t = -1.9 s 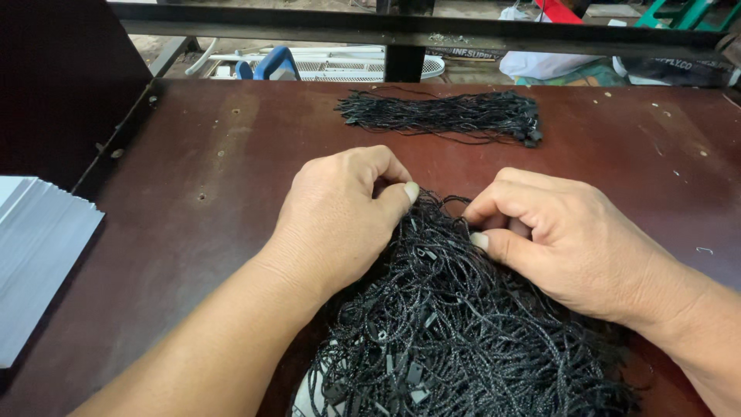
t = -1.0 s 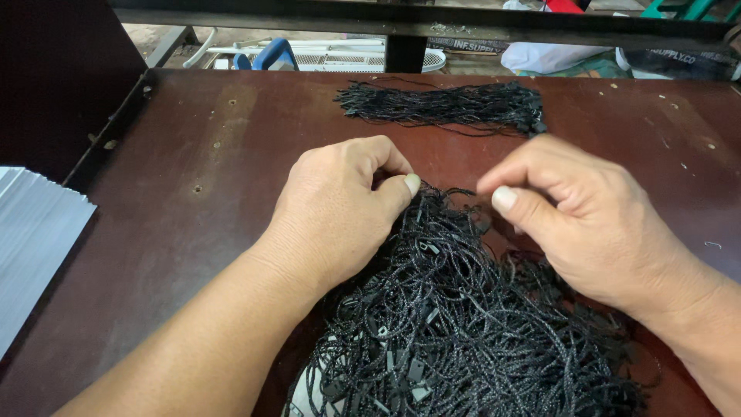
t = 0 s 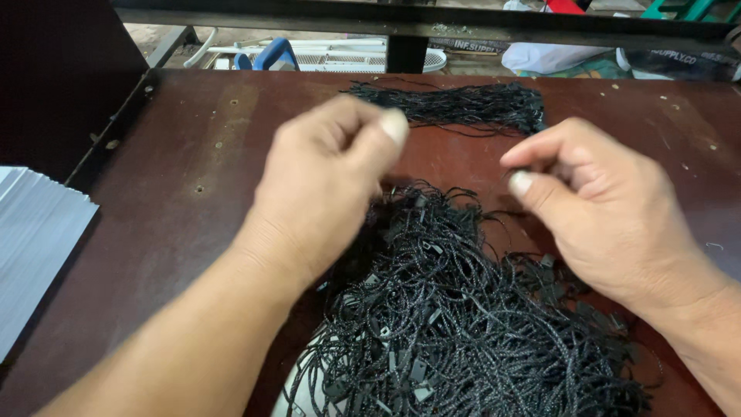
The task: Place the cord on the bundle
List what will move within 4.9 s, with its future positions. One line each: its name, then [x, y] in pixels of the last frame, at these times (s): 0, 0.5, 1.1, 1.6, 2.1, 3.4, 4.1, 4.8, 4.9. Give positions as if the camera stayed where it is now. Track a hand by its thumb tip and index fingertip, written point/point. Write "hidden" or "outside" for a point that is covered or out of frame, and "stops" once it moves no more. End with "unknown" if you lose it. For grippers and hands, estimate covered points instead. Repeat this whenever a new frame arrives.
black tag cord: [484, 206] [483, 193] [501, 163] [478, 123] [461, 103] hidden hidden hidden hidden
left hand: [401, 126]/[404, 152] [471, 179]/[460, 197] [489, 165]/[478, 180] [381, 115]/[378, 122] [357, 107]/[359, 114] [375, 147]/[387, 161] [384, 154]/[389, 167] [391, 144]/[404, 150] [409, 143]/[422, 144]
right hand: [516, 183]/[507, 172] [523, 153]/[530, 144] [565, 120]/[578, 116] [574, 131]/[579, 129] [567, 103]/[566, 100] [489, 241]/[481, 235] [493, 238]/[478, 237] [520, 182]/[511, 176] [519, 177]/[513, 174]

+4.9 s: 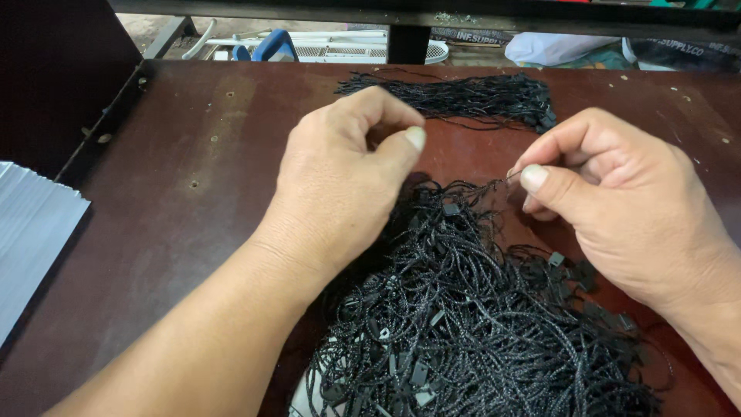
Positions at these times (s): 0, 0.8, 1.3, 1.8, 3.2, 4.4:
black tag cord: [484, 192] [498, 138] [472, 149] [476, 122] [459, 99] hidden
left hand: [410, 137]/[424, 138] [478, 134]/[475, 153] [441, 173]/[425, 178] [385, 114]/[360, 134] [353, 96]/[356, 101] [400, 161]/[398, 175]
right hand: [525, 173]/[519, 170] [564, 123]/[581, 122] [565, 146]/[565, 150] [572, 137]/[578, 140] [574, 104]/[567, 107] [497, 247]/[480, 236]

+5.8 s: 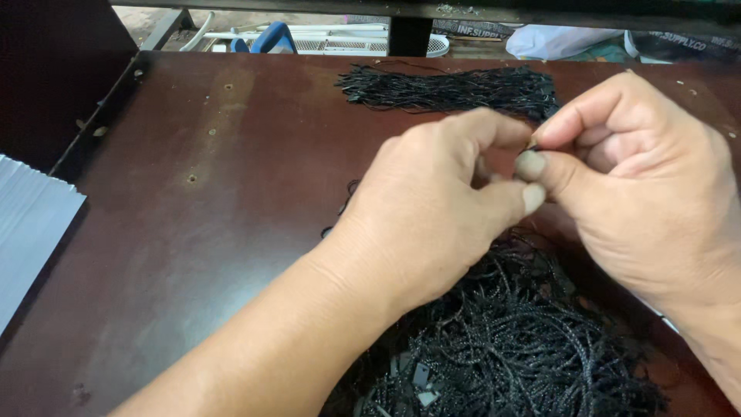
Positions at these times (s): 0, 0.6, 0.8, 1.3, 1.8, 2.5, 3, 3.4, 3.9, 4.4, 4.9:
black tag cord: [509, 185] [504, 180] [523, 151] [465, 129] [462, 105] [457, 79] hidden hidden hidden hidden hidden
black tag cord: hidden hidden hidden hidden hidden hidden hidden [505, 244] [512, 206] [499, 197] [539, 172]
left hand: [537, 190]/[537, 156] [542, 196]/[542, 174] [525, 153]/[516, 184] [355, 124]/[367, 138] [355, 94]/[350, 101] [346, 69]/[345, 77] [318, 47]/[351, 114] [373, 96]/[377, 130] [545, 192]/[517, 169] [488, 201]/[478, 220] [581, 168]/[567, 148]
right hand: [515, 158]/[544, 141] [526, 137]/[564, 117] [560, 113]/[590, 97] [573, 133]/[573, 126] [576, 104]/[574, 111] [573, 74]/[562, 73] [537, 236]/[540, 242] [526, 232]/[531, 236] [521, 167]/[533, 153] [528, 192]/[538, 186] [547, 131]/[562, 116]

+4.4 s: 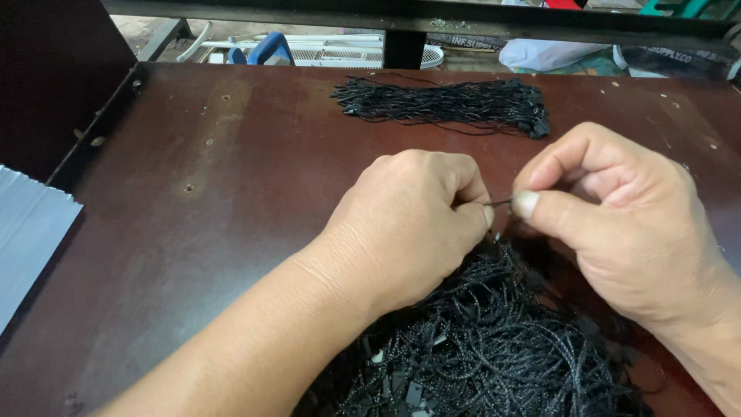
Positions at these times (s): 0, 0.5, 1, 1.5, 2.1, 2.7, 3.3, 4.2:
black tag cord: [492, 206] [529, 183] [510, 136] [464, 145] [472, 115] [456, 100] hidden hidden
left hand: [481, 210]/[472, 229] [568, 180]/[556, 160] [491, 140]/[487, 156] [347, 148]/[351, 170] [365, 120]/[368, 133] [357, 96]/[361, 97] [335, 98]/[335, 97] [370, 136]/[373, 144]
right hand: [520, 201]/[529, 196] [537, 143]/[552, 129] [577, 132]/[580, 135] [580, 140]/[576, 141] [575, 113]/[571, 118] [556, 103]/[552, 101] [539, 167]/[527, 154] [534, 197]/[522, 198]

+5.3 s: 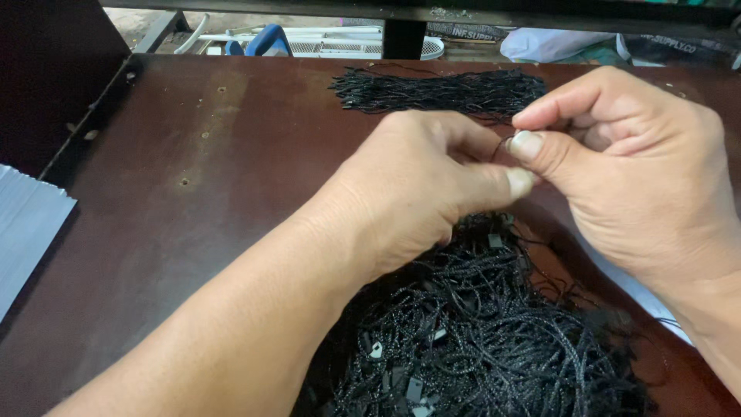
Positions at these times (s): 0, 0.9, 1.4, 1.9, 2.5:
black tag cord: [496, 160] [471, 93] [457, 90] hidden hidden
left hand: [525, 181]/[509, 175] [349, 94]/[354, 107] [349, 83]/[351, 93] [353, 81]/[357, 97] [399, 132]/[404, 148]
right hand: [506, 137]/[524, 120] [589, 92]/[591, 98] [563, 95]/[556, 98] [583, 91]/[577, 87] [534, 249]/[536, 245]

